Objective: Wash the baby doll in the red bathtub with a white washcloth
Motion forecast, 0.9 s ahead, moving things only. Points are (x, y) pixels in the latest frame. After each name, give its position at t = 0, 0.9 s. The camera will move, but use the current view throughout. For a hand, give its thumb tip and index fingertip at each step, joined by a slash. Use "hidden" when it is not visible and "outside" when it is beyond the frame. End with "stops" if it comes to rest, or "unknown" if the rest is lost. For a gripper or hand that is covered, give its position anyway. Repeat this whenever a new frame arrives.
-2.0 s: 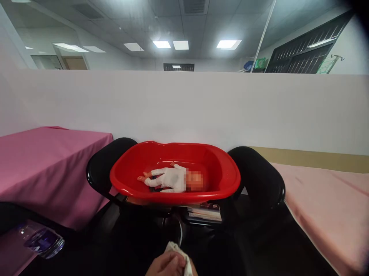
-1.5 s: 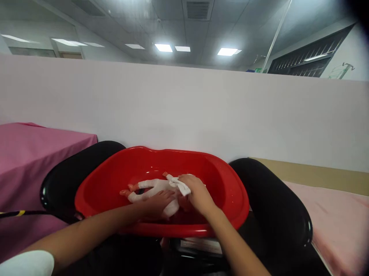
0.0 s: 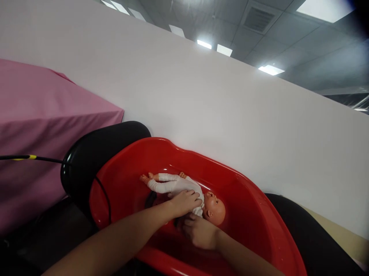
white washcloth: (190, 220) (202, 215)
right hand: (188, 235)/(185, 231) (200, 229)/(198, 229)

